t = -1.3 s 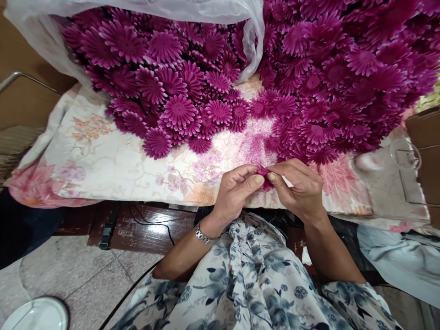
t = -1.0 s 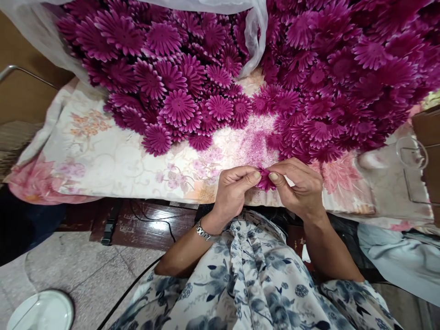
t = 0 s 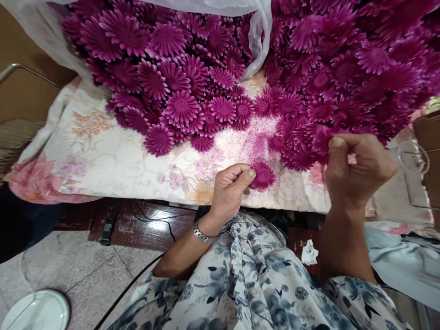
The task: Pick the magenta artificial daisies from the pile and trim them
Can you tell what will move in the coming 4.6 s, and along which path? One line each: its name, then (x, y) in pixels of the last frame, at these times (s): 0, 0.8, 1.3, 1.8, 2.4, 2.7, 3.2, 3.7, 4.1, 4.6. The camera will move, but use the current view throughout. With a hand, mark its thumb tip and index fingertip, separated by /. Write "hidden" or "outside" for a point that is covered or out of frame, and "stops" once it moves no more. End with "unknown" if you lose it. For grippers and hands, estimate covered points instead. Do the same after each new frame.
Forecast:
magenta artificial daisy: (261, 176) (270, 180) (272, 180) (257, 172) (258, 168) (255, 168) (257, 177) (257, 195) (268, 204) (262, 181)
magenta artificial daisy: hidden hidden hidden (301, 160) (309, 173) (302, 175) (299, 183) (298, 185) (290, 184) (282, 155)
left hand: (255, 170)/(253, 178) (267, 173)/(265, 183) (265, 173)/(263, 185) (250, 163)/(246, 172) (253, 161)/(248, 171) (253, 165)/(249, 169) (254, 160)/(258, 163) (268, 162)/(264, 179) (289, 185)/(279, 182) (276, 156)/(264, 153)
right hand: (332, 142)/(327, 142) (276, 176)/(277, 181) (286, 172)/(285, 179) (313, 160)/(312, 164) (331, 158)/(299, 161) (304, 178)/(298, 160) (293, 178)/(294, 177) (286, 184)/(290, 188) (279, 186)/(289, 196) (350, 137)/(352, 128)

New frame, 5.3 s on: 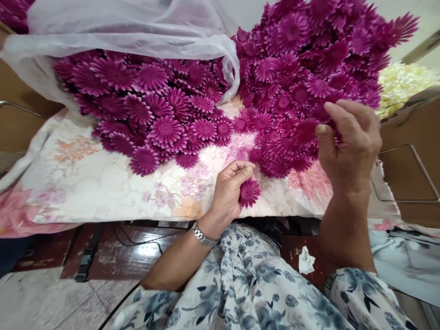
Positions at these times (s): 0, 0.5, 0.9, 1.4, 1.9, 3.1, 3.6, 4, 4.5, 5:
magenta artificial daisy: (248, 192) (248, 185) (246, 182) (241, 185) (237, 188) (232, 189) (228, 187) (237, 192) (244, 180) (241, 176)
magenta artificial daisy: hidden hidden hidden hidden hidden hidden hidden hidden (259, 183) (320, 155)
left hand: (254, 170)/(251, 168) (244, 168)/(242, 163) (248, 185)/(241, 189) (244, 185)/(239, 195) (239, 182)/(236, 198) (236, 183)/(234, 186) (239, 183)/(228, 197) (234, 185)/(243, 191) (234, 175)/(243, 184) (228, 168)/(233, 173)
right hand: (326, 130)/(329, 109) (249, 188)/(256, 188) (248, 189)/(253, 188) (248, 189)/(250, 190) (256, 187)/(251, 186) (248, 196)/(242, 187) (235, 195)/(240, 187) (244, 189)/(239, 185) (260, 181)/(255, 179) (321, 156)/(321, 149)

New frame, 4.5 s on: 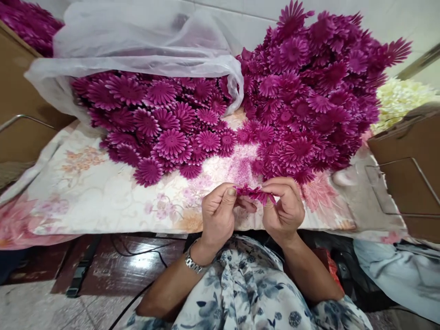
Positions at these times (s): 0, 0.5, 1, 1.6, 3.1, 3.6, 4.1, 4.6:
magenta artificial daisy: (249, 193) (246, 189) (256, 197) (259, 199) (252, 202) (250, 199) (257, 198) (263, 199)
magenta artificial daisy: (263, 195) (323, 167) (299, 185) (299, 185) (299, 185) (299, 185) (299, 185) hidden
left hand: (239, 189)/(248, 197) (233, 182)/(238, 186) (251, 192)/(261, 191) (254, 196)/(257, 201) (252, 198)/(250, 205) (244, 192)/(240, 199) (256, 189)/(252, 194) (257, 192)/(254, 203)
right hand: (265, 195)/(260, 193) (325, 169)/(324, 162) (262, 200)/(264, 184) (261, 200)/(262, 203) (255, 201)/(254, 200) (275, 198)/(272, 202) (317, 182)/(315, 173) (275, 200)/(276, 186)

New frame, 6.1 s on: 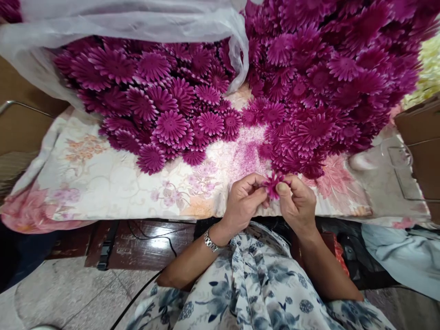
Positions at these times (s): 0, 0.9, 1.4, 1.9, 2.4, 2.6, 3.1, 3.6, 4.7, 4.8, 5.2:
magenta artificial daisy: (272, 185) (262, 170) (315, 164) (315, 134) hidden hidden hidden hidden hidden hidden hidden
magenta artificial daisy: hidden hidden hidden hidden hidden hidden hidden (153, 108) (244, 161) (254, 164) (257, 168)
left hand: (272, 188)/(269, 191) (254, 170)/(250, 170) (307, 167)/(309, 163) (209, 158)/(217, 159) (170, 154)/(180, 153) (149, 147)/(161, 145) (145, 142)/(159, 141) (143, 138)/(121, 100) (242, 145)/(255, 144) (250, 148)/(262, 147) (254, 159)/(265, 152)
right hand: (278, 183)/(276, 188) (339, 162)/(337, 155) (328, 166)/(328, 152) (323, 139)/(323, 131) unknown

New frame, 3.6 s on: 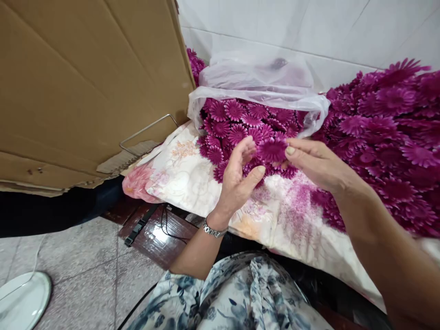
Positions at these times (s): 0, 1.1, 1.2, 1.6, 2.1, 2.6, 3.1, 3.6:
magenta artificial daisy: (273, 150) (314, 203) (322, 208) (321, 212) (316, 214) (300, 207) (294, 203) (294, 205)
left hand: (265, 168)/(258, 142) (313, 189)/(327, 192) (320, 193)/(334, 197) (320, 203)/(333, 201) (306, 193)/(333, 204) (288, 190)/(307, 199) (285, 186)/(300, 199) (287, 189)/(302, 199)
right hand: (282, 151)/(270, 155) (439, 252)/(429, 249) outside/(436, 252) (436, 255)/outside (389, 255)/(377, 236) (294, 245)/(292, 219) (285, 244)/(288, 213) (302, 211)/(288, 206)

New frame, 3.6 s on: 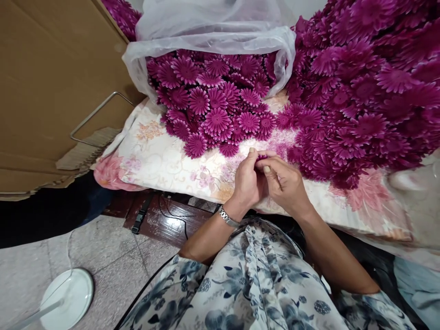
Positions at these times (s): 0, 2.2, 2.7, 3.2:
left hand: (255, 150)/(269, 156) (246, 111)/(273, 97) (248, 114)/(273, 102) (250, 115)/(280, 106)
right hand: (267, 167)/(254, 166) (258, 101)/(256, 85) (262, 110)/(257, 88) (267, 114)/(262, 93)

